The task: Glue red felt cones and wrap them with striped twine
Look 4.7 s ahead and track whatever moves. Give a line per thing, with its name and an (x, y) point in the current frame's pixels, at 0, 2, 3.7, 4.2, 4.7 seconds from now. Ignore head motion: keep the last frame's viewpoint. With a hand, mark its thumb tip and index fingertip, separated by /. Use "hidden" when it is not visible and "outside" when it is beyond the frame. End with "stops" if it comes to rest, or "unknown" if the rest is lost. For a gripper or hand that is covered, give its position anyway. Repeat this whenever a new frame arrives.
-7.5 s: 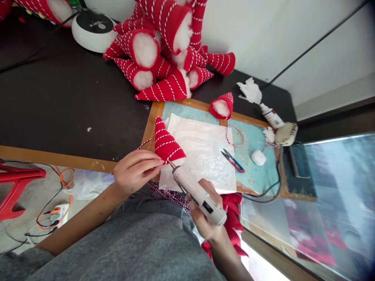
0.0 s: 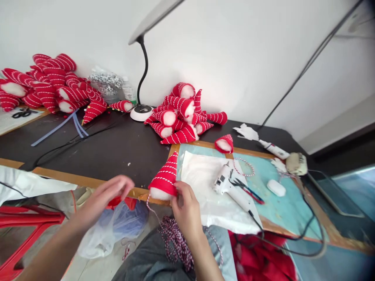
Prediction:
red felt cone wrapped in striped twine: (165, 179) (171, 75) (149, 95) stops
left hand: (134, 175)/(139, 179) (173, 54)/(180, 67) unknown

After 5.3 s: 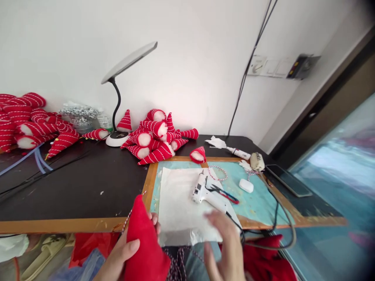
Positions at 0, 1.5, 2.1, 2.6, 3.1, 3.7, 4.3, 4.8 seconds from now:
white hot glue gun: (209, 194) (200, 270) (198, 274) (200, 273) (222, 266) (196, 273) (190, 270) (191, 269)
plain red felt cone: (144, 246) (149, 227) (149, 226) (148, 226) (147, 266) outside outside outside
left hand: (137, 236)/(149, 211) (156, 227)/(158, 206) (155, 225)/(156, 205) (155, 225)/(156, 205) (149, 230)/(158, 223) (138, 240)/(161, 238) (140, 234)/(160, 242) (138, 235)/(153, 250)
right hand: (205, 240)/(203, 218) (200, 257)/outside (197, 263)/outside (193, 270)/outside outside/(191, 278) (181, 274)/outside (179, 267)/outside (180, 268)/outside

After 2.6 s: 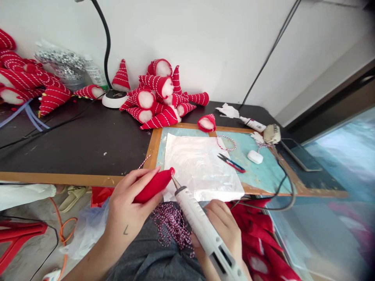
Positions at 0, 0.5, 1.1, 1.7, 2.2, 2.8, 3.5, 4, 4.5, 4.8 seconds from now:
white hot glue gun: (205, 229) (230, 228) (204, 231) (197, 228) (198, 227) (204, 220) (208, 171) stops
plain red felt cone: (152, 187) (153, 221) (143, 239) (139, 238) (135, 242) (124, 245) (158, 233) (177, 220) (184, 201) (183, 202)
red and white striped twine: (172, 222) (172, 222) (172, 222) (172, 222) (172, 222) (172, 222) (172, 222) (159, 226) (169, 230) (169, 229)
left hand: (159, 186)/(160, 168) (154, 191)/(163, 185) (143, 199)/(166, 198) (145, 195)/(165, 202) (142, 195)/(158, 208) (140, 198)/(146, 221) (148, 210)/(162, 192) (149, 157)/(147, 158) (161, 184)/(158, 187) (166, 186)/(161, 190)
right hand: (198, 226)/(203, 240) (208, 240)/(195, 232) (187, 230)/(194, 239) (185, 223)/(187, 236) (186, 224)/(190, 238) (199, 210)/(200, 217) (191, 213)/(191, 178) (170, 217)/(176, 194) (180, 205)/(184, 186) (180, 203)/(184, 186)

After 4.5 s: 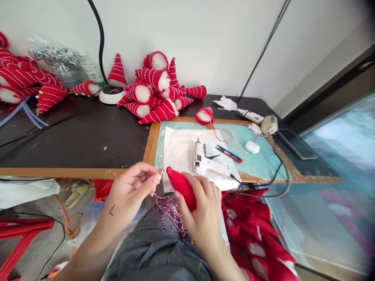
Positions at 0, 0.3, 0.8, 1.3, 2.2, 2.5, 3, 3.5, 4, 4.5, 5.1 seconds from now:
plain red felt cone: (182, 188) (181, 189) (181, 188) (179, 188) (182, 194) (183, 210) (186, 204) (181, 211) (184, 217) (183, 224) (182, 224)
red and white striped twine: (168, 212) (168, 211) (167, 209) (165, 210) (166, 212) (164, 218) (162, 217) (157, 210) (164, 213) (160, 215) (159, 218)
left hand: (159, 172)/(157, 176) (164, 174)/(160, 178) (167, 169)/(162, 172) (164, 167)/(158, 164) (141, 175)/(145, 186) (177, 187)/(175, 180) (175, 182)/(174, 185) (169, 175)/(170, 175) (177, 173)/(176, 176) (179, 176)/(181, 172) (179, 182)/(177, 158)
right hand: (179, 191)/(182, 174) (178, 190)/(182, 174) (178, 189)/(182, 174) (176, 189)/(181, 175) (176, 192)/(180, 178) (188, 190)/(184, 179) (183, 196)/(189, 181) (186, 195)/(178, 187) (191, 198)/(179, 188) (190, 203)/(170, 195) (191, 201)/(172, 192)

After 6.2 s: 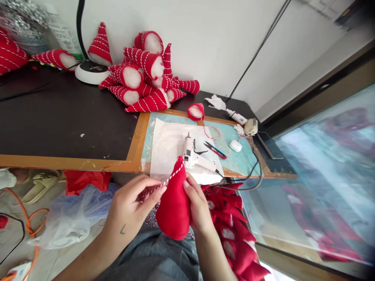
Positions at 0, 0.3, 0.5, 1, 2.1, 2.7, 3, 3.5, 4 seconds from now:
plain red felt cone: (175, 203) (173, 207) (173, 210) (164, 201) (162, 200) (174, 209) (174, 216) (169, 198) (172, 212)
left hand: (162, 186)/(162, 189) (161, 180)/(161, 179) (165, 181)/(168, 173) (171, 182)/(170, 178) (168, 179)/(167, 175) (163, 182)/(163, 178) (170, 193)/(177, 189) (169, 182)/(165, 177) (168, 195)/(171, 188)
right hand: (182, 180)/(176, 175) (181, 181)/(176, 173) (179, 183)/(175, 171) (182, 184)/(179, 170) (157, 207)/(182, 171) (181, 197)/(177, 186) (181, 200)/(170, 189) (166, 199)/(169, 183) (178, 203)/(165, 192)

